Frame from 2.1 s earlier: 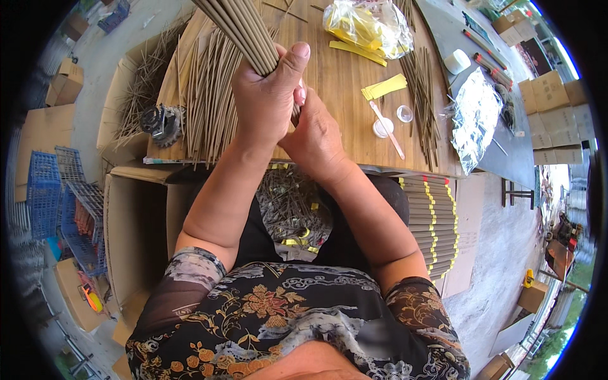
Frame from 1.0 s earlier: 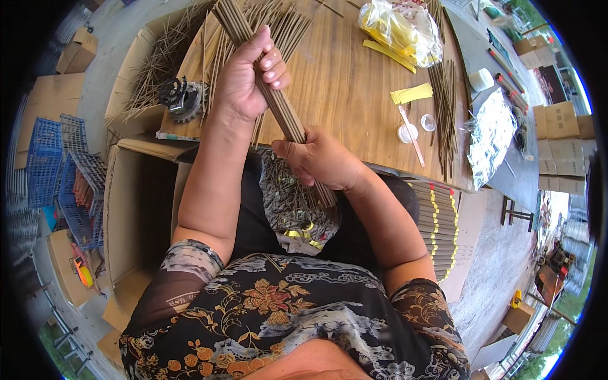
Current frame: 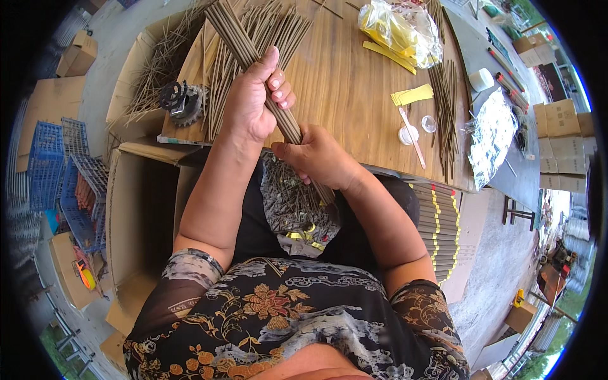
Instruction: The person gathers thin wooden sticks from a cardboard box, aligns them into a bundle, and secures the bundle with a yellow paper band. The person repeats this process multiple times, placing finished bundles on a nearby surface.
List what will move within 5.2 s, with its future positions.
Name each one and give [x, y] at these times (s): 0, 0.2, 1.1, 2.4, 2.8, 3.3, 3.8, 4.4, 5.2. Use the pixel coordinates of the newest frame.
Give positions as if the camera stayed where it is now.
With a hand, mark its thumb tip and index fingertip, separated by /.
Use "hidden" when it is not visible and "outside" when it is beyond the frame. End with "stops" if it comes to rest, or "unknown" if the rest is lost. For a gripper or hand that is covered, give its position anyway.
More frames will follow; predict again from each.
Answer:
bundle of thin brown sticks: [275, 103] [272, 96] [260, 93] [246, 100] [250, 101] [251, 95] [232, 83] [239, 85] [170, 98]
left hand: [271, 49]/[268, 74] [278, 51]/[275, 75] [259, 55]/[263, 82] [237, 54]/[237, 76] [244, 54]/[243, 75] [251, 57]/[253, 77] [234, 53]/[241, 79] [249, 54]/[250, 78] [133, 67]/[146, 84]
right hand: [279, 150]/[291, 154] [284, 141]/[295, 140] [282, 141]/[296, 136] [278, 144]/[293, 142] [279, 149]/[291, 144] [282, 144]/[295, 141] [282, 140]/[298, 129] [287, 134]/[298, 132] [344, 148]/[349, 149]

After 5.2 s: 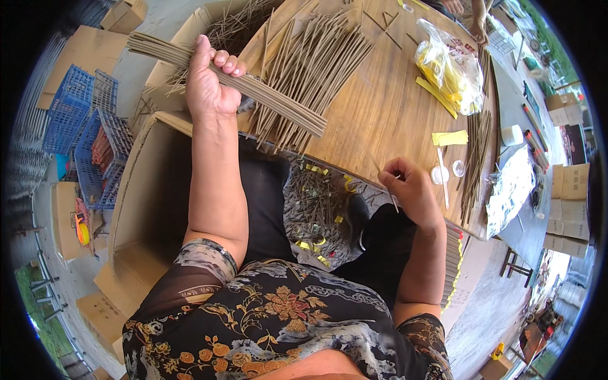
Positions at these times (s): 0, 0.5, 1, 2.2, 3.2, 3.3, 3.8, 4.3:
bundle of thin brown sticks: [231, 81] [294, 103] [310, 109] [326, 95] [301, 106] [300, 105] [276, 100] [238, 86]
single thin brown stick: [384, 182] [351, 106] [354, 101] stops
left hand: [201, 37]/[210, 58] [295, 51]/[286, 75] [310, 54]/[309, 74] [330, 67]/[326, 86] [301, 53]/[293, 76] [294, 47]/[286, 67] [234, 35]/[228, 52] [213, 43]/[214, 60]
right hand: [383, 174]/[386, 176] [342, 117]/[350, 118] [307, 159]/[319, 167] [339, 152]/[347, 150] [318, 145]/[321, 141] [319, 141]/[320, 138] [352, 187]/[349, 178] [392, 181]/[388, 176]

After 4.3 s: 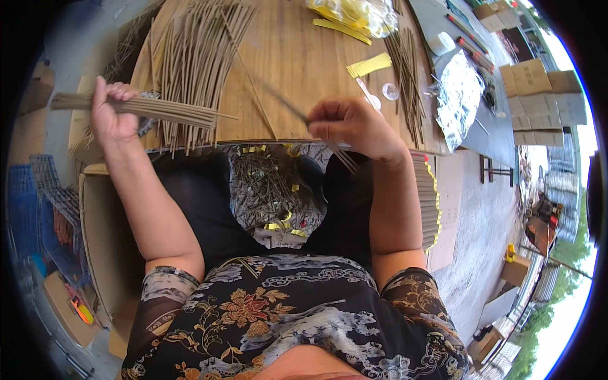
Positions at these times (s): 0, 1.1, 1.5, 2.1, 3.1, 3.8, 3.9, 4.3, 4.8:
bundle of thin brown sticks: [136, 106] [252, 42] [281, 59] [274, 98] [234, 93] [172, 89] [153, 94] [161, 94] [213, 98]
small bunch of thin brown sticks: [306, 120] hidden hidden hidden [253, 66] stops
single thin brown stick: hidden hidden hidden hidden hidden hidden [256, 126] [297, 87] hidden
left hand: [100, 79]/[106, 95] [294, 32]/[283, 41] [306, 28]/[294, 51] [279, 40]/[273, 64] [236, 46]/[236, 74] [147, 47]/[157, 63] [121, 56]/[133, 75] [135, 52]/[143, 74] [201, 45]/[201, 75]
right hand: [313, 132]/[309, 128] [324, 64]/[314, 72] [327, 76]/[316, 83] [263, 147]/[277, 155] [261, 131]/[269, 121] [279, 142]/[284, 137] [296, 145]/[300, 140] [297, 94]/[305, 95] [213, 143]/[223, 150]

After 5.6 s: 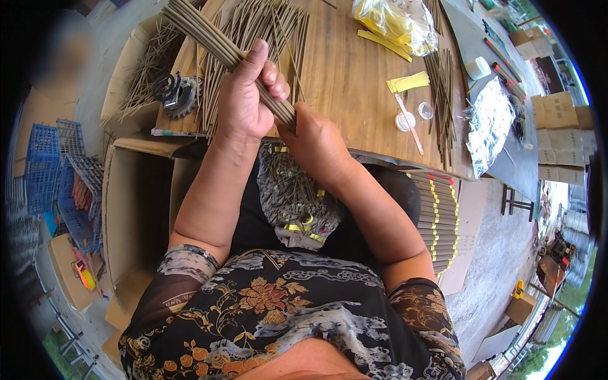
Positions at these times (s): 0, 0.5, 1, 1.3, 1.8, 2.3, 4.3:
bundle of thin brown sticks: [261, 87] [233, 88] [236, 85] [242, 86] [239, 90] [226, 87] [313, 33]
single thin brown stick: [289, 53] [288, 55] [233, 62] [236, 62] hidden hidden hidden
left hand: [257, 42]/[260, 69] [209, 39]/[215, 68] [217, 40]/[227, 60] [222, 41]/[233, 63] [225, 39]/[222, 62] [186, 31]/[195, 54] outside
right hand: [277, 125]/[295, 123] [305, 98]/[316, 99] [289, 124]/[284, 104] [283, 131]/[275, 110] [279, 134]/[282, 104] [277, 144]/[293, 133] [292, 82]/[295, 74]

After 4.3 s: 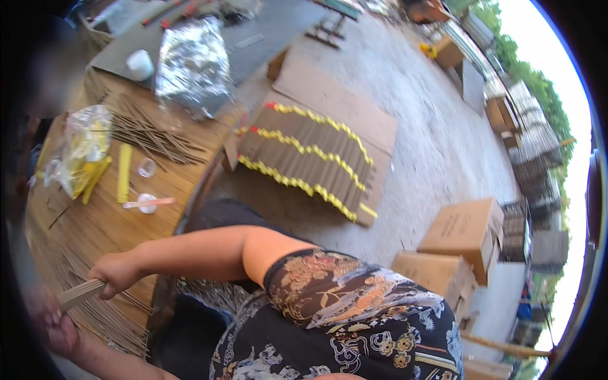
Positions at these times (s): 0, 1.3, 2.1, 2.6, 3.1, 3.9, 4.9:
bundle of thin brown sticks: [74, 297] [67, 304] [118, 337] [150, 336] [162, 338] [145, 286] [144, 267]
single thin brown stick: hidden hidden hidden hidden hidden [110, 319] [105, 302]
right hand: [107, 304]/[103, 295] [104, 296]/[100, 288] [178, 345]/[180, 334] [211, 359]/[215, 341] [223, 358]/[226, 344] [178, 311]/[188, 300] [157, 280]/[174, 282]

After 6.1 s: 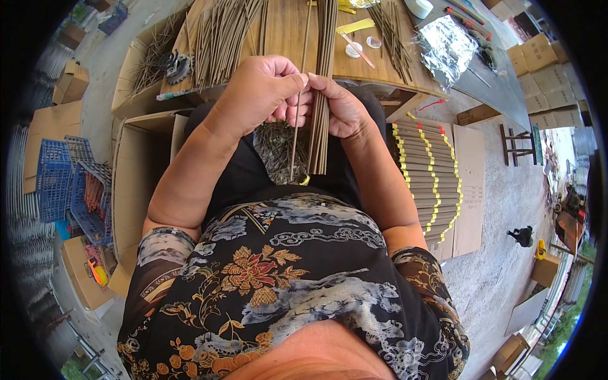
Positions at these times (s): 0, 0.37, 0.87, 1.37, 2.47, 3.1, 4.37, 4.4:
bundle of thin brown sticks: [323, 76] [322, 73] [328, 73] [299, 86] [296, 94] [276, 83] outside outside
single thin brown stick: [301, 87] [304, 82] [330, 132] [298, 121] hidden hidden hidden hidden
left hand: [309, 78]/[305, 88] [311, 83]/[305, 95] [262, 61]/[267, 68] [269, 43]/[298, 46] [291, 34]/[315, 41] [276, 21]/[274, 33] outside outside
right hand: [314, 74]/[295, 93] [321, 70]/[291, 98] [303, 94]/[294, 102] [292, 93]/[278, 123] [302, 90]/[285, 126] [278, 114]/[270, 116] [268, 38]/[272, 32] [268, 38]/[272, 32]

